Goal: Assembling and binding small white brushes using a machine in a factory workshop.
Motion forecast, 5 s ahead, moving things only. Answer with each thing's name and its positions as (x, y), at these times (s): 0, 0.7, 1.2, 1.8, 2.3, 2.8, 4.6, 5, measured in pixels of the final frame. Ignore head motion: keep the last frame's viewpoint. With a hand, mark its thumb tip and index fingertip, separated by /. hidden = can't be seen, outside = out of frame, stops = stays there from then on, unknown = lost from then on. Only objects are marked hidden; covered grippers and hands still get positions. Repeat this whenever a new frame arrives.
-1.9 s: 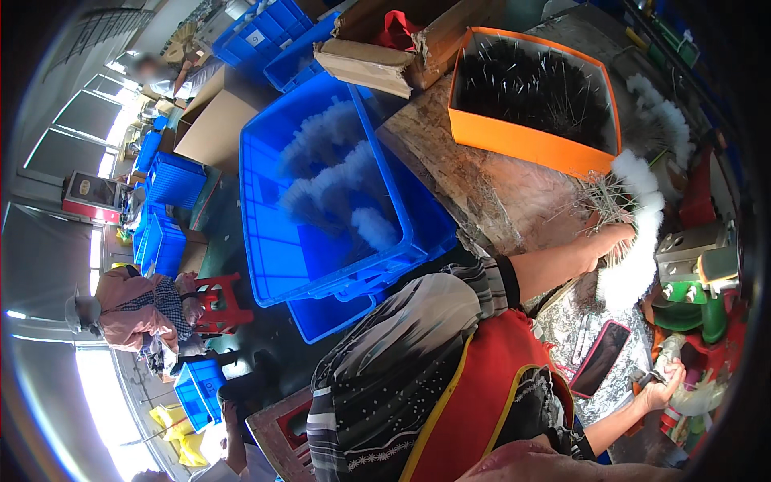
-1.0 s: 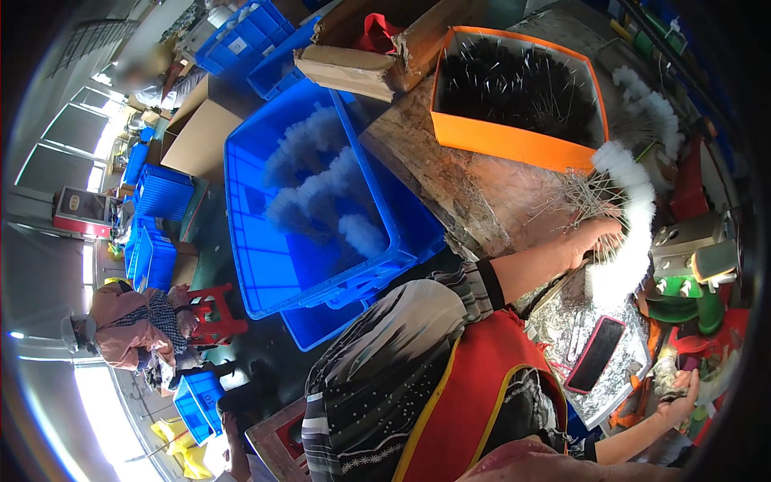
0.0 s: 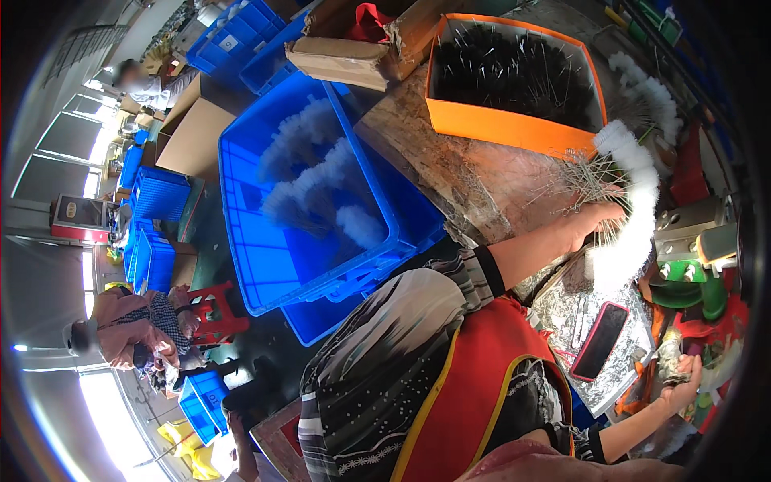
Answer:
bunch of white wire-handled brushes: (619, 199) (620, 203) (619, 202) (617, 202) (618, 201) (617, 202) (604, 201) (605, 201)
left hand: (620, 211)/(626, 213) (622, 211)/(626, 212) (621, 212)/(627, 219) (619, 210)/(624, 219) (621, 212)/(627, 221) (616, 210)/(619, 213) (597, 192)/(596, 173) (600, 192)/(597, 172)
right hand: (698, 357)/(690, 369) (694, 360)/(686, 369) (692, 360)/(684, 369) (692, 360)/(685, 366) (692, 361)/(685, 365) (679, 361)/(681, 355) (703, 354)/(690, 373) (705, 356)/(692, 376)

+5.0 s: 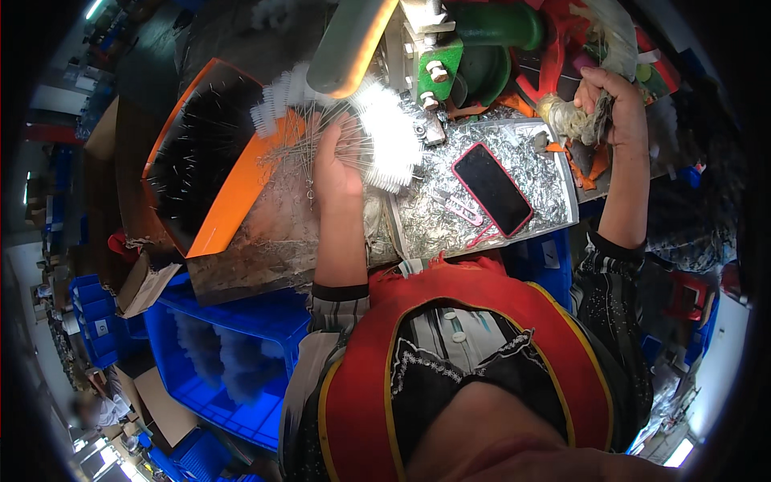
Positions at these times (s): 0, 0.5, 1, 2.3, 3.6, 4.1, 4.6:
bunch of white wire-handled brushes: (349, 122) (352, 114) (353, 112) (339, 99) (352, 117) (352, 115) (357, 113)
red tape-wrapped press handwheel: (583, 58) (579, 64) (581, 55) (580, 68) (585, 57) (583, 61) (583, 74)
left hand: (334, 127)/(320, 115) (345, 118)/(328, 106) (349, 112)/(333, 105) (354, 98)/(354, 94) (341, 124)/(345, 114) (339, 120)/(342, 110) (346, 118)/(348, 108)
right hand: (587, 68)/(600, 97) (570, 91)/(571, 106) (590, 67)/(601, 94) (582, 77)/(593, 97) (583, 81)/(585, 102) (584, 72)/(589, 99) (566, 98)/(561, 106)

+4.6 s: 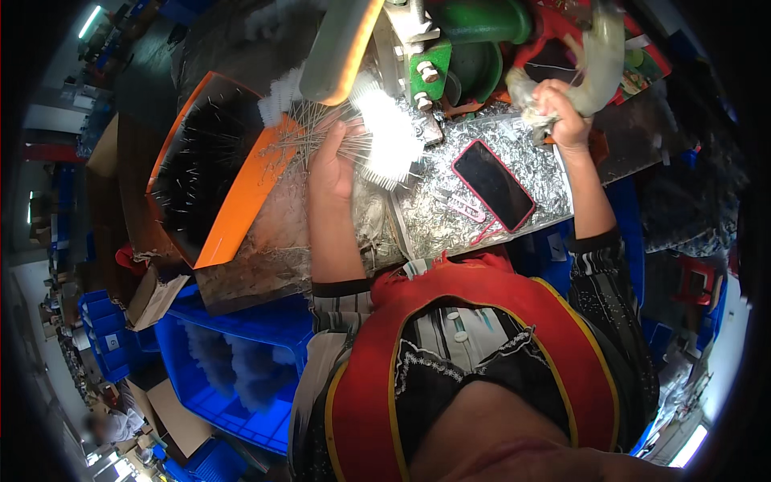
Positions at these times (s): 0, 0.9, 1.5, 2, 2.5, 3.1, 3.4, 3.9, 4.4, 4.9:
bunch of white wire-handled brushes: (352, 120) (346, 119) (342, 115) (337, 113) (336, 95) (330, 109) (328, 117) (328, 116) (321, 109) (323, 111)
red tape-wrapped press handwheel: (570, 63) (568, 59) (570, 56) (574, 51) (579, 66) (565, 53) (568, 41) (567, 43) (571, 47) (568, 56)
left hand: (341, 126)/(342, 116) (336, 121)/(330, 114) (333, 115)/(326, 110) (329, 111)/(324, 111) (345, 101)/(357, 99) (351, 114)/(347, 113) (341, 123)/(334, 120) (343, 118)/(335, 116) stops
right hand: (555, 89)/(551, 96) (556, 82)/(555, 94) (558, 85)/(556, 101) (579, 51)/(593, 78) (563, 92)/(555, 87) (578, 73)/(572, 75) (566, 70)/(570, 84) (573, 60)/(586, 86) (576, 57)/(587, 84) (556, 84)/(557, 99)

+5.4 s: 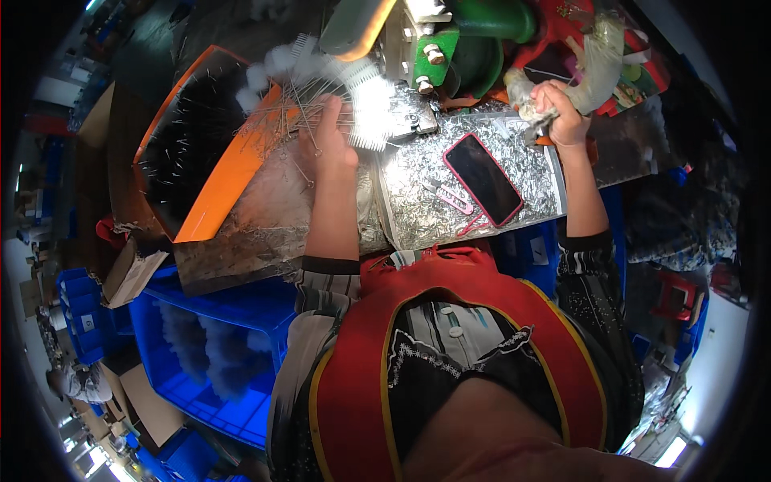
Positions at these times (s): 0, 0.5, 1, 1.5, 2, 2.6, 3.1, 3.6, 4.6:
bunch of white wire-handled brushes: (319, 90) (318, 93) (321, 92) (321, 88) (320, 89) (316, 85) (316, 83) (314, 80) (308, 77)
left hand: (338, 98)/(331, 97) (333, 98)/(327, 100) (338, 93)/(338, 98) (338, 90)/(339, 94) (327, 91)/(330, 92) (326, 88)/(329, 87) (331, 87)/(328, 86) (326, 85)/(323, 85) (335, 79)/(330, 80)
right hand: (554, 86)/(556, 106) (573, 71)/(575, 88) (577, 60)/(587, 84) (550, 87)/(550, 103) (580, 51)/(592, 75) (574, 67)/(581, 88) (552, 88)/(552, 102) (571, 67)/(577, 87) (562, 81)/(566, 99)

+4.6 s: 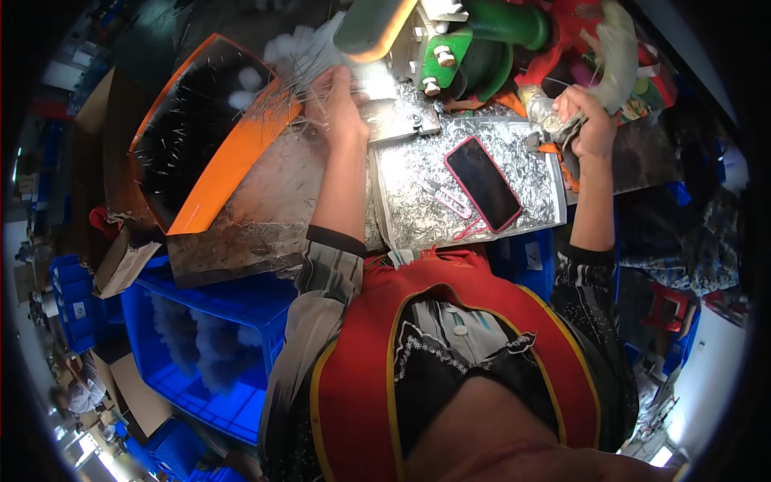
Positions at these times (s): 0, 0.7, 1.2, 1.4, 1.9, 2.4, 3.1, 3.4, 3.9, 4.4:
bunch of white wire-handled brushes: (313, 70) (306, 71) (309, 75) (317, 69) (316, 75) (302, 81) (264, 139) (286, 206) (563, 202) (614, 219)
left hand: (341, 74)/(336, 75) (344, 65)/(338, 67) (350, 62)/(344, 64) (359, 76)/(342, 70) (338, 128)/(323, 109) (287, 186)/(284, 190) (329, 190)/(316, 173) (368, 222)/(357, 205) (471, 222)/(481, 204) (551, 196)/(564, 184)
right hand: (571, 93)/(574, 111) (585, 78)/(594, 103) (569, 92)/(571, 112) (562, 99)/(557, 106) (390, 113)/(372, 117) (294, 87)/(287, 90) (303, 189)/(304, 158) (351, 226)/(349, 194) (540, 246)/(550, 232) (583, 229)/(584, 238)

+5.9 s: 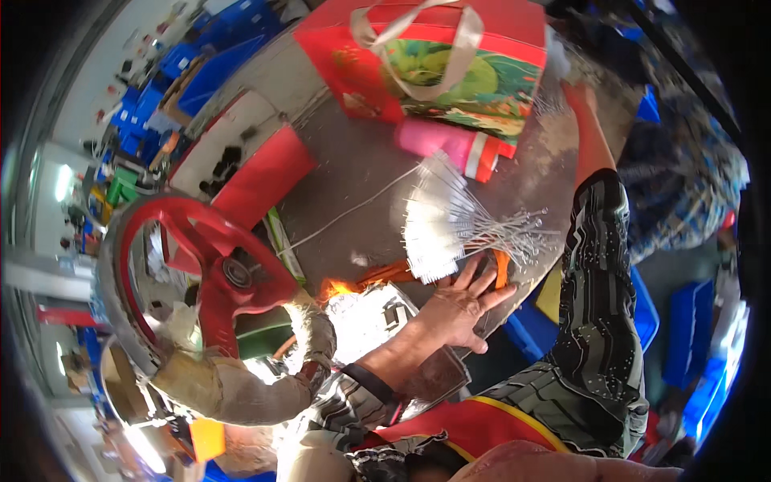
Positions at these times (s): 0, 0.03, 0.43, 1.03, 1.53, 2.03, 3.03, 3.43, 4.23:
bunch of white wire-handled brushes: (554, 70) (554, 70) (558, 61) (562, 49) (602, 14) hidden (271, 478) outside (196, 455)
left hand: (477, 346)/(513, 287) (480, 346)/(517, 288) (482, 343)/(520, 287) (480, 343)/(518, 286) (480, 344)/(518, 287) (489, 339)/(519, 282) (316, 465)/(303, 450) (266, 471)/(246, 460) (227, 436)/(213, 437)
right hand: (557, 75)/(572, 79) (562, 77)/(578, 80) (540, 75)/(547, 80) (552, 72)/(559, 76) (585, 25)/(588, 29) unknown

